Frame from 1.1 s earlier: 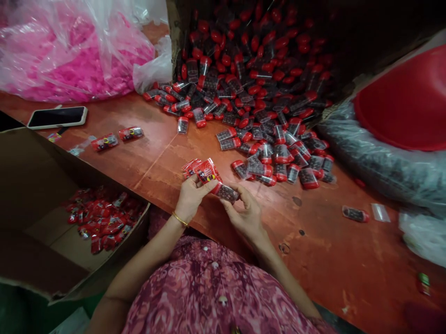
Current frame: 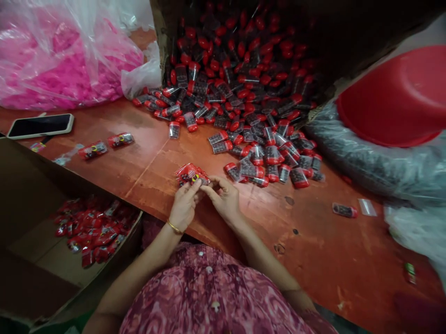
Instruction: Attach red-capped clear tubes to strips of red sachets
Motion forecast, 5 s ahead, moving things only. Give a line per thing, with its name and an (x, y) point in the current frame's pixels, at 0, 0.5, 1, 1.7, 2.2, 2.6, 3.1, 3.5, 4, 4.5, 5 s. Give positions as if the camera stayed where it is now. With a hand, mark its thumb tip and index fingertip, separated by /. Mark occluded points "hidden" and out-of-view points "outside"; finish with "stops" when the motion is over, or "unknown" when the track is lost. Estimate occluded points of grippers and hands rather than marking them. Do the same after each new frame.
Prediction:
red-capped clear tube: (203, 182) (72, 170) stops
red printed sachet sleeve: (197, 177) (71, 170) stops
red-capped clear tube: (233, 173) (228, 181) (229, 184) (231, 184) (230, 187) (224, 200) (218, 198) (216, 192) (214, 191) (205, 189) hidden
red printed sachet sleeve: hidden hidden (199, 174) (202, 187) (202, 183) (206, 186) (205, 186) (205, 179) (197, 180) (197, 181) hidden
left hand: (201, 179)/(200, 179) (185, 171)/(184, 166) (199, 176)/(201, 174) (209, 185)/(208, 190) (202, 178)/(200, 182) (208, 181)/(207, 186) (213, 187)/(210, 186) (216, 185)/(211, 185) (211, 179)/(208, 181) (212, 183)/(211, 183) (79, 187)/(112, 174)
right hand: (205, 185)/(206, 179) (226, 187)/(230, 174) (224, 185)/(223, 178) (213, 186)/(211, 199) (230, 189)/(233, 185) (229, 202)/(225, 195) (224, 199)/(222, 193) (222, 193)/(224, 187) (217, 194)/(218, 192) (208, 197)/(210, 193) (238, 192)/(241, 191)

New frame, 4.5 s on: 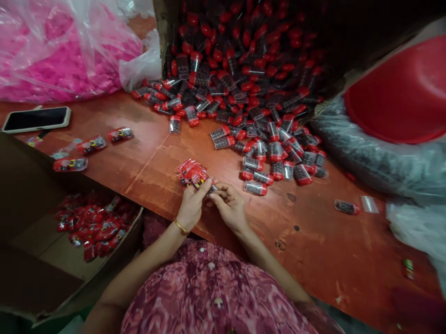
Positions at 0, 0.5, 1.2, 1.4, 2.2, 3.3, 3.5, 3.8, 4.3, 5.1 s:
red-capped clear tube: (255, 188) (250, 192) (231, 177) (228, 179) (233, 178) (230, 192) (224, 199) (221, 197) (213, 186) (120, 166)
red printed sachet sleeve: hidden hidden (192, 170) (193, 171) (207, 171) (200, 177) (204, 180) (205, 181) (203, 172) (118, 167)
red-capped clear tube: (247, 175) (247, 175) (247, 175) (247, 175) (247, 175) (247, 175) (247, 175) (247, 175) (247, 175) (231, 178)
left hand: (214, 179)/(213, 179) (77, 184)/(111, 169) (190, 173)/(191, 170) (192, 173)/(192, 170) (204, 178)/(205, 179) (198, 171)/(198, 176) (206, 175)/(204, 180) (209, 180)/(207, 182) (216, 182)/(211, 180) (129, 162)/(140, 161)
right hand: (209, 194)/(212, 190) (240, 188)/(243, 187) (216, 186)/(214, 185) (210, 183)/(209, 183) (214, 175)/(211, 182) (233, 192)/(226, 192) (228, 201)/(222, 203) (224, 196)/(217, 197) (218, 186)/(218, 187) (239, 166)/(247, 159)

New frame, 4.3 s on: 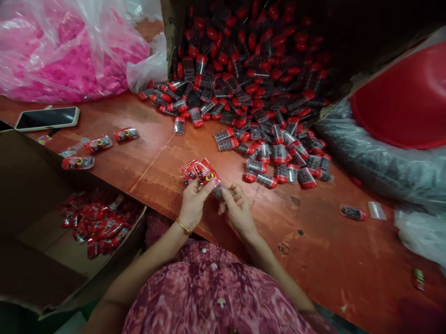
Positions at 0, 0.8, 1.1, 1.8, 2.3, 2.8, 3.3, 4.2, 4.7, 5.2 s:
red-capped clear tube: (216, 186) (126, 165) hidden hidden hidden hidden hidden hidden hidden hidden
red printed sachet sleeve: (207, 173) (123, 166) hidden hidden hidden hidden hidden hidden hidden hidden
red-capped clear tube: (250, 177) (235, 179) (229, 180) (223, 180) (223, 178) (226, 183) (228, 200) (226, 189) (218, 183) (216, 185)
red printed sachet sleeve: hidden hidden hidden (203, 170) (202, 179) (202, 183) (208, 178) (212, 170) (208, 167) (207, 170)
red-capped clear tube: (256, 167) (255, 166) (252, 169) (244, 174) stops
left hand: (220, 183)/(214, 181) (134, 160)/(145, 160) (198, 171)/(194, 166) (205, 174)/(207, 170) (208, 186)/(208, 187) (206, 182)/(202, 189) (209, 176)/(206, 185) (218, 184)/(211, 188) (220, 177)/(219, 185) (223, 178)/(224, 182)
right hand: (222, 187)/(221, 188) (242, 168)/(250, 160) (235, 179)/(223, 176) (221, 181)/(218, 175) (215, 184)/(210, 191) (222, 188)/(226, 179) (235, 200)/(230, 198) (230, 191)/(225, 187) (225, 187)/(221, 184) (220, 187)/(218, 184)

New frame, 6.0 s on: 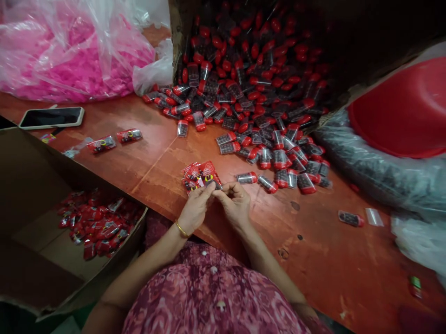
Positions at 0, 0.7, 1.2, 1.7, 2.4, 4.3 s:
red-capped clear tube: (246, 178) (241, 178) (240, 178) (240, 178) (242, 180) (222, 189)
red printed sachet sleeve: hidden hidden (198, 174) (215, 173) (209, 177) (209, 177)
left hand: (217, 183)/(219, 190) (188, 170)/(186, 166) (198, 175)/(199, 173) (210, 182)/(207, 177) (212, 173)/(208, 178) (222, 180)/(222, 185)
right hand: (212, 190)/(220, 192) (235, 186)/(235, 177) (228, 186)/(226, 181) (220, 176)/(221, 188) (230, 181)/(240, 177) (219, 193)/(217, 192)

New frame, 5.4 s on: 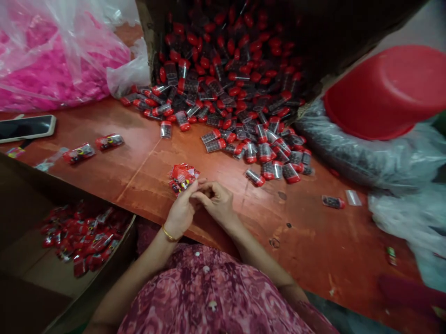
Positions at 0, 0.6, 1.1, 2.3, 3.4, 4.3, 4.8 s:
red-capped clear tube: (191, 186) (108, 187) stops
red printed sachet sleeve: (183, 184) (106, 188) stops
red-capped clear tube: (254, 177) (243, 179) (231, 181) (237, 181) stops
red printed sachet sleeve: hidden hidden hidden (184, 175) (189, 174) (195, 176) (207, 173)
left hand: (201, 181)/(206, 181) (137, 162)/(152, 165) (187, 170)/(188, 170) (170, 181)/(168, 181) (183, 181)/(181, 182) (194, 173)/(192, 175) (204, 176)/(202, 180)
right hand: (195, 192)/(201, 194) (244, 181)/(242, 175) (228, 186)/(228, 177) (191, 179)/(191, 180) (197, 178)/(202, 177) (204, 179)/(205, 175) (214, 178)/(211, 185)

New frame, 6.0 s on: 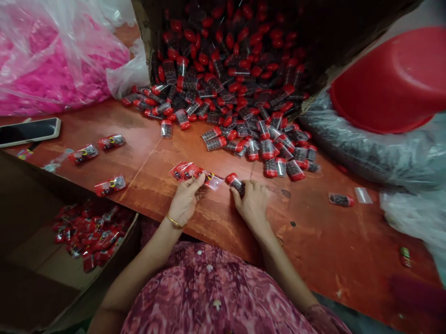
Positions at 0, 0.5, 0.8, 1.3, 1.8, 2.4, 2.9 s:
red-capped clear tube: (236, 184) (237, 199) (233, 199) (229, 192) (221, 187) (214, 185) (213, 188)
red printed sachet sleeve: (209, 180) (211, 182) (211, 185) (210, 176) (201, 173) stops
left hand: (208, 173)/(205, 179) (211, 177)/(209, 182) (215, 181)/(212, 184) (221, 185)/(216, 181) (216, 180)/(213, 182) (212, 179)/(213, 180) (217, 179)/(215, 184)
right hand: (234, 188)/(241, 183) (234, 210)/(235, 196) (229, 209)/(228, 195) (223, 200)/(225, 189) (221, 194)/(220, 185) (215, 191)/(217, 189) (216, 195)/(215, 192)

